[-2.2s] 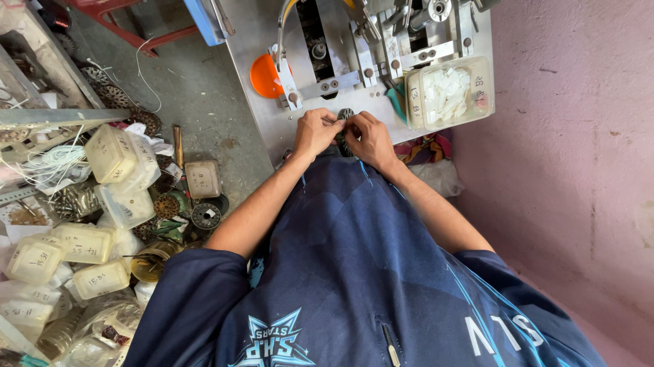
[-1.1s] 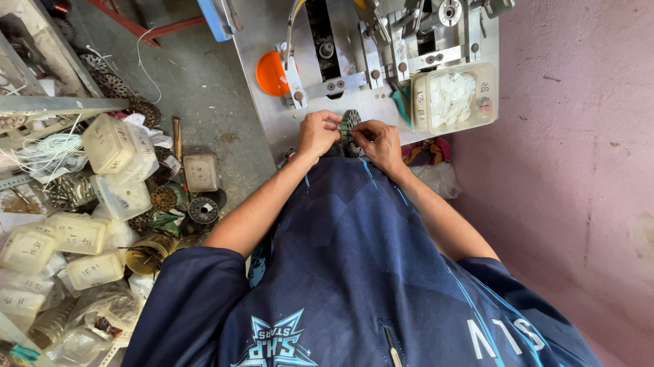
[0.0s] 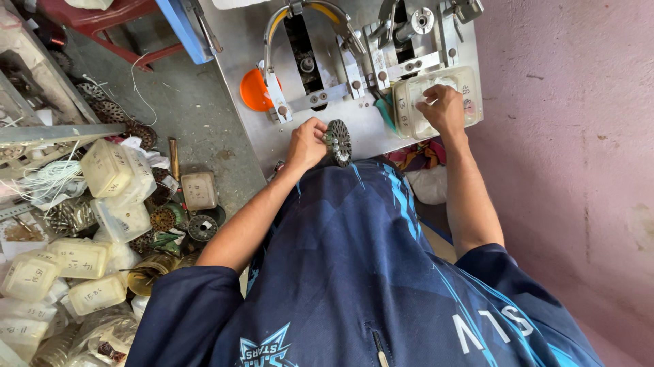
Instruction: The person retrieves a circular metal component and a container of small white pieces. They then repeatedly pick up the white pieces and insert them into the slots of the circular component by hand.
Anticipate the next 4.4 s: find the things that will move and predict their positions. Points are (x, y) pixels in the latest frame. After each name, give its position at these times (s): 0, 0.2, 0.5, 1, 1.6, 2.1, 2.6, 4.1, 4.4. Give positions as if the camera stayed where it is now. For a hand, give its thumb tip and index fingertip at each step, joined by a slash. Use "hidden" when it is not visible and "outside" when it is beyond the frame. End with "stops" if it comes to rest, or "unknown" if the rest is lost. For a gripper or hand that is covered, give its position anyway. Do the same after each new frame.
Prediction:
small white insulation strip: hidden hidden hidden (372, 119) (366, 116) (354, 122) (343, 128) (340, 136) (338, 135)
left hand: (323, 144)/(324, 131) (321, 149)/(323, 131) (331, 119)/(329, 107) (368, 119)/(369, 112) (362, 120)/(362, 112) (350, 125)/(347, 126) (337, 122)/(327, 123) (333, 133)/(332, 125) (328, 135)/(332, 126)
right hand: (420, 104)/(428, 94) (421, 102)/(424, 97) (426, 91)/(431, 89) (377, 118)/(380, 115) (371, 116)/(377, 111) (359, 125)/(360, 120) (350, 131)/(351, 123) (347, 135)/(348, 133) (345, 135)/(346, 132)

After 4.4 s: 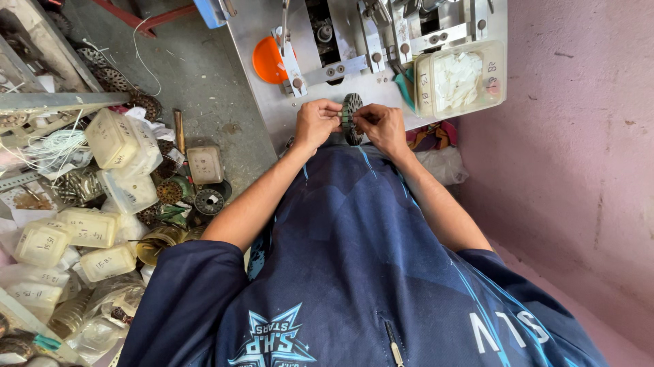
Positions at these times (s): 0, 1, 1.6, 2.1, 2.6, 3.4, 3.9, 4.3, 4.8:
small white insulation strip: hidden hidden hidden hidden (406, 108) (386, 94) (373, 109) (371, 100) (346, 113)
left hand: (338, 118)/(342, 108) (340, 117)/(341, 110) (343, 114)/(329, 95) (353, 97)/(346, 77) (400, 111)/(399, 98) (384, 96)/(381, 94) (369, 106)/(367, 105) (358, 112)/(350, 95) (341, 112)/(336, 111)
right hand: (356, 118)/(357, 115) (353, 122)/(354, 118) (439, 79)/(447, 71) (430, 87)/(438, 81) (411, 104)/(417, 103) (391, 98)/(392, 95) (376, 107)/(381, 109) (372, 108)/(375, 97) (352, 117)/(352, 109)

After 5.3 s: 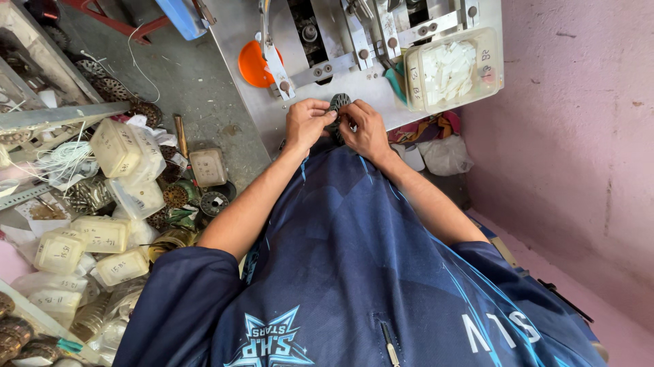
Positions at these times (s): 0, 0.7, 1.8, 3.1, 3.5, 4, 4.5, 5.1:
small white insulation strip: hidden hidden hidden hidden hidden hidden (394, 103) (375, 105)
left hand: (334, 112)/(329, 105) (330, 111)/(329, 107) (327, 120)/(331, 109) (325, 111)/(329, 107) (320, 95)/(321, 90) (341, 90)/(339, 89) (388, 106)/(387, 98) (368, 108)/(367, 103)
right hand: (344, 118)/(342, 113) (343, 120)/(346, 113) (345, 122)/(344, 117) (404, 192)/(400, 188) (435, 181)/(437, 176) (443, 76)/(450, 73) (400, 104)/(406, 101) (382, 107)/(384, 104)

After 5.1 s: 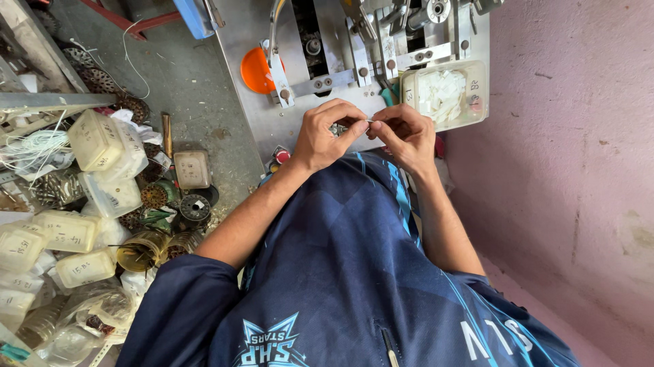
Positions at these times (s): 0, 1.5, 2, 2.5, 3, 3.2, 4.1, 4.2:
small white insulation strip: (370, 121) hidden (334, 122) hidden hidden hidden hidden hidden
left hand: (364, 124)/(362, 119) (328, 119)/(327, 116) (327, 120)/(327, 115) (325, 126)/(326, 114) (324, 126)/(325, 117) (324, 128)/(324, 119) (342, 112)/(342, 100) (351, 113)/(351, 101)
right hand: (375, 123)/(377, 121) (341, 125)/(338, 121) (340, 128)/(340, 117) (341, 125)/(341, 122) (338, 128)/(337, 124) (351, 118)/(350, 115) (435, 94)/(440, 92) (436, 94)/(441, 92)

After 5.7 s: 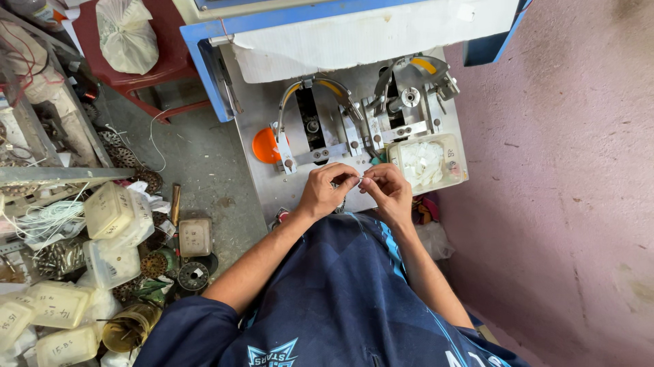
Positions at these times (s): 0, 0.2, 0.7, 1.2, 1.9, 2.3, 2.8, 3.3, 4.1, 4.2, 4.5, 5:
round slotted metal stator: (336, 194) (336, 194) (336, 194) (335, 187) (334, 185) (336, 186) (335, 187) (336, 188) (345, 186) stops
small white insulation strip: (362, 179) (360, 182) (348, 176) (334, 179) hidden hidden hidden hidden hidden hidden hidden hidden
left hand: (357, 179)/(356, 175) (356, 183)/(355, 181) (342, 180)/(341, 176) (333, 175)/(329, 176) (333, 177)/(330, 176) (325, 187)/(329, 176) (327, 187)/(330, 178) (327, 191)/(330, 179) (344, 188)/(346, 176) stops
right hand: (365, 180)/(367, 178) (363, 181)/(366, 180) (353, 180)/(354, 174) (338, 185)/(340, 179) (338, 185)/(339, 179) (343, 188)/(343, 187) (340, 189)/(341, 188) (340, 189)/(341, 187) (357, 189)/(358, 188) (359, 190)/(360, 189) (358, 190)/(358, 189) (354, 191)/(353, 189)

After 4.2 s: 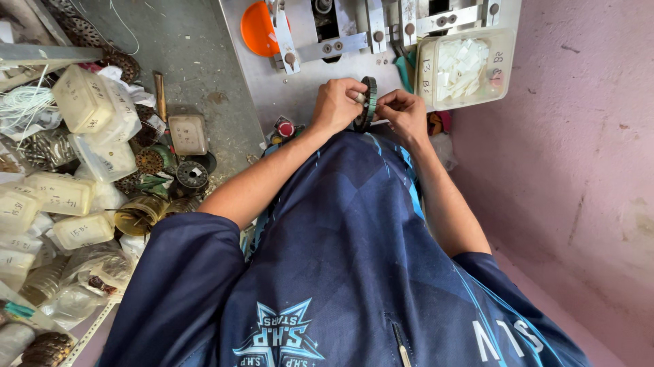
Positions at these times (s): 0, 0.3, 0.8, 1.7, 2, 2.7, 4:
round slotted metal stator: (367, 104) (369, 103) (366, 104) (376, 95) stops
small white insulation strip: hidden hidden hidden hidden (452, 75) (418, 77) (409, 86)
left hand: (361, 104)/(364, 87) (362, 105)/(364, 89) (357, 105)/(359, 88) (341, 78)/(342, 69) (406, 89)/(414, 68) (416, 79)/(413, 78) (407, 85)/(403, 82)
right hand: (379, 107)/(380, 105) (378, 107)/(378, 105) (373, 107)/(372, 105) (453, 73)/(458, 69) (456, 74)/(459, 69) (428, 96)/(423, 85) (412, 85)/(416, 85)

